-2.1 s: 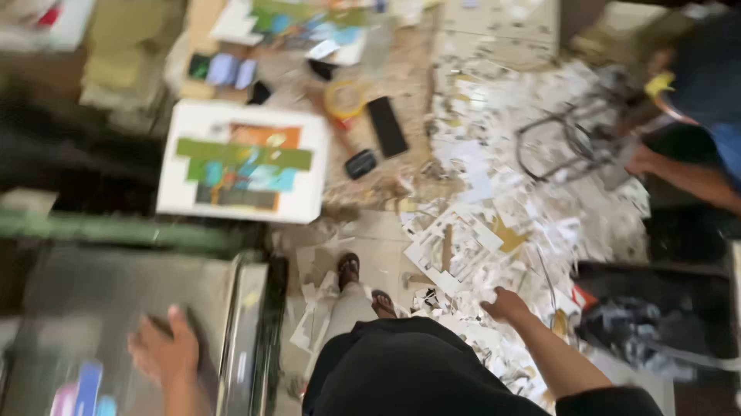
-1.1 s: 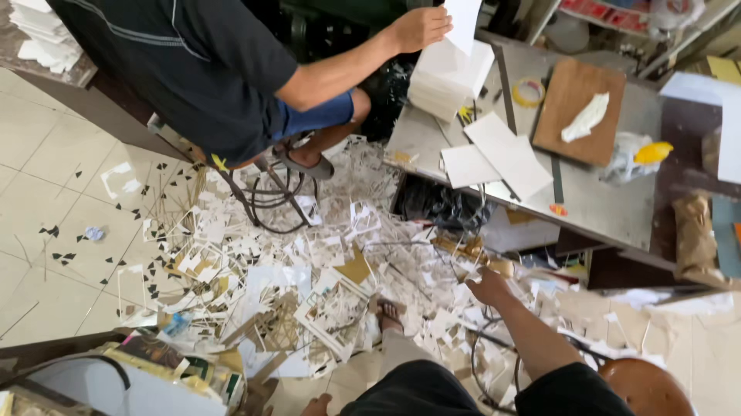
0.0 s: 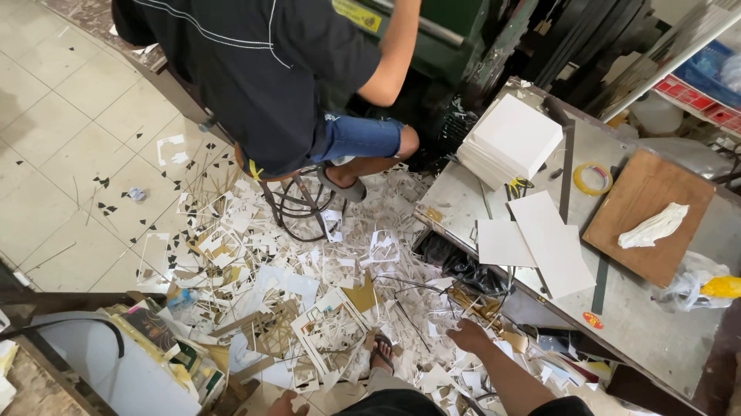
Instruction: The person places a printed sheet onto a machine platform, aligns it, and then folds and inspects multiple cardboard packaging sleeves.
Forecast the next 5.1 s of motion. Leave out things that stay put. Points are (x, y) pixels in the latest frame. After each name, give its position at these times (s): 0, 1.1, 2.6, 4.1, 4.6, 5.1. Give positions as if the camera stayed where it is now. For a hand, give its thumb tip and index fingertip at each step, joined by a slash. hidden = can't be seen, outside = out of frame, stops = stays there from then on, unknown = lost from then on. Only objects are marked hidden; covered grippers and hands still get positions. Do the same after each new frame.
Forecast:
blue and white powder bottle: hidden hidden (370, 151) outside outside outside
left hand: (320, 400)/(303, 396) outside/(296, 413) outside outside outside outside
right hand: (444, 334)/(459, 328) (425, 339)/(439, 332) (366, 164)/(392, 144) outside outside outside

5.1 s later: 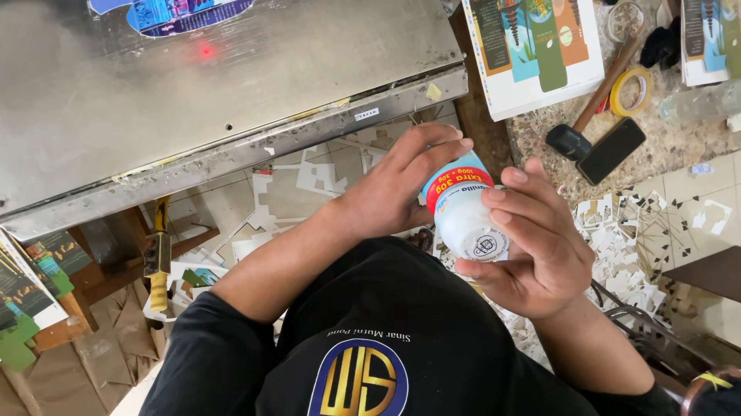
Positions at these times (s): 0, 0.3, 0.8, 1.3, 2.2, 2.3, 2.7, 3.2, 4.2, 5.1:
blue and white powder bottle: (463, 201) (454, 195) (226, 45) (175, 21) (229, 90) (328, 110) (589, 166) (730, 139) (705, 126) (705, 126)
rubber mallet with wooden handle: (584, 117) (584, 117) (584, 117) (584, 117) (584, 117) (584, 117) (584, 117) (584, 117) (620, 114) (616, 84)
left hand: (464, 214)/(467, 150) (457, 215)/(460, 148) (271, 91)/(196, 57) (210, 46)/(155, 4) (254, 130)/(216, 109) (327, 153)/(307, 128) (482, 217)/(470, 181) (434, 231)/(421, 210) (277, 266)/(262, 265) (346, 278)/(331, 283)
right hand: (461, 275)/(502, 223) (457, 270)/(496, 217) (452, 216)/(463, 181) (427, 228)/(433, 194) (423, 222)/(427, 189) (417, 220)/(426, 190) (535, 185)/(555, 168) (688, 131)/outside (574, 131)/(596, 123) (474, 76)/(485, 43)

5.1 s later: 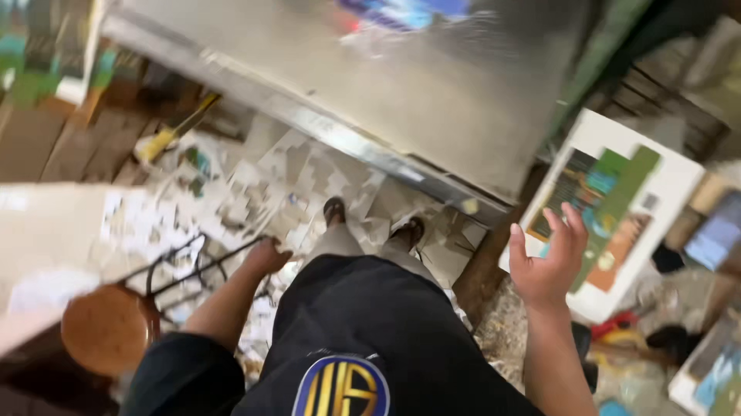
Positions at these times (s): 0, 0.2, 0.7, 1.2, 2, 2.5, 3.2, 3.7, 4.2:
stool with round brown seat: (118, 324) (118, 324) (108, 305) (142, 282) (243, 242) hidden hidden hidden hidden
left hand: (293, 258)/(280, 249) (257, 256)/(240, 258) (110, 332)/(142, 339) (160, 299)/(173, 298) (271, 277)/(225, 235) unknown
right hand: (516, 231)/(545, 219) (430, 192)/(443, 169) (360, 134)/(376, 102) (333, 108)/(347, 81) (261, 57)/(254, 23) (266, 49)/(262, 26) (259, 31)/(260, 4) (405, 114)/(388, 93) (623, 292)/(641, 328)

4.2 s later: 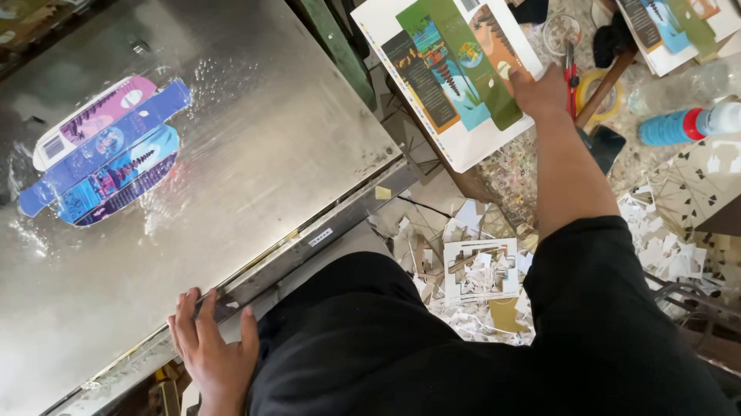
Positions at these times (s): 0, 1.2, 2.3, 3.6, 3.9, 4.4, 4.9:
printed packaging sheet: (454, 64) (464, 65) (147, 158) (103, 191) stops
left hand: (246, 316)/(216, 301) (256, 318)/(229, 298) (219, 400)/(207, 396) (208, 352)/(194, 349) (223, 321)/(210, 311) (231, 322)/(226, 312) (225, 331)/(209, 327)
right hand: (513, 74)/(558, 70) (448, 147)/(462, 141) (264, 168)/(247, 150) (310, 275)/(303, 271) (309, 265)/(299, 250) (307, 269)/(298, 253) (280, 343)/(262, 324)

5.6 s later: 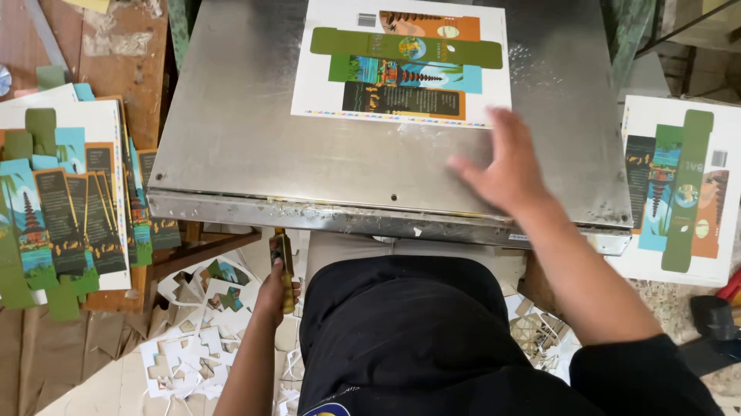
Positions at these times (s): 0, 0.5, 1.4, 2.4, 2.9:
printed packaging sheet: (402, 62) (402, 62) hidden (404, 22) (341, 193)
printed packaging sheet: (678, 188) (678, 188) (692, 204) (731, 93) (409, 61)
machine lever with yellow handle: (282, 266) (289, 264) (313, 252) (292, 267) hidden
left hand: (278, 265)/(290, 282) (277, 263)/(295, 280) (319, 245)/(303, 236) (404, 76)/(376, 33) (294, 282)/(318, 224)
right hand: (456, 169)/(488, 117) (392, 173)/(408, 124) (591, 252)/(619, 271) outside (502, 134)/(491, 112)

